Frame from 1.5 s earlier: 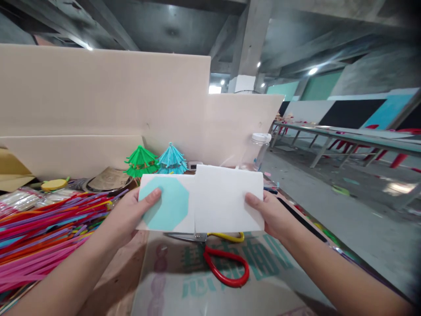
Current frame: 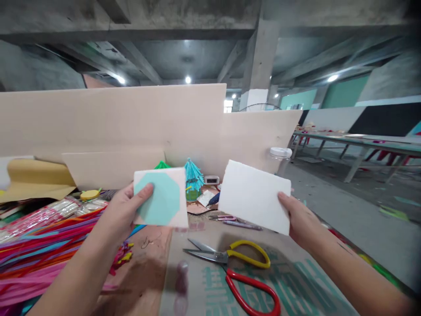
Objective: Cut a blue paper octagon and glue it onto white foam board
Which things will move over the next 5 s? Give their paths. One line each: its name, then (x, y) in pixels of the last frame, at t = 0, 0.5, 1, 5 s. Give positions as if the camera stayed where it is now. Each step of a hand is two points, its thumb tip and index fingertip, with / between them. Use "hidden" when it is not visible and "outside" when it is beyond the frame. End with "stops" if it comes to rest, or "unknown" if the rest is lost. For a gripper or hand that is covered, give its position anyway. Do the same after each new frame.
white foam square with blue paper octagon: (160, 197) (195, 270) (170, 251) (212, 266)
plain white foam board piece: (255, 197) (154, 156) (129, 172) (129, 172)
left hand: (164, 190)/(161, 191) (185, 262)/(189, 249) (163, 225)/(176, 210) (214, 260)/(203, 236)
right hand: (270, 191)/(263, 193) (174, 163)/(175, 160) (154, 157)/(155, 151) (259, 259)/(239, 244)

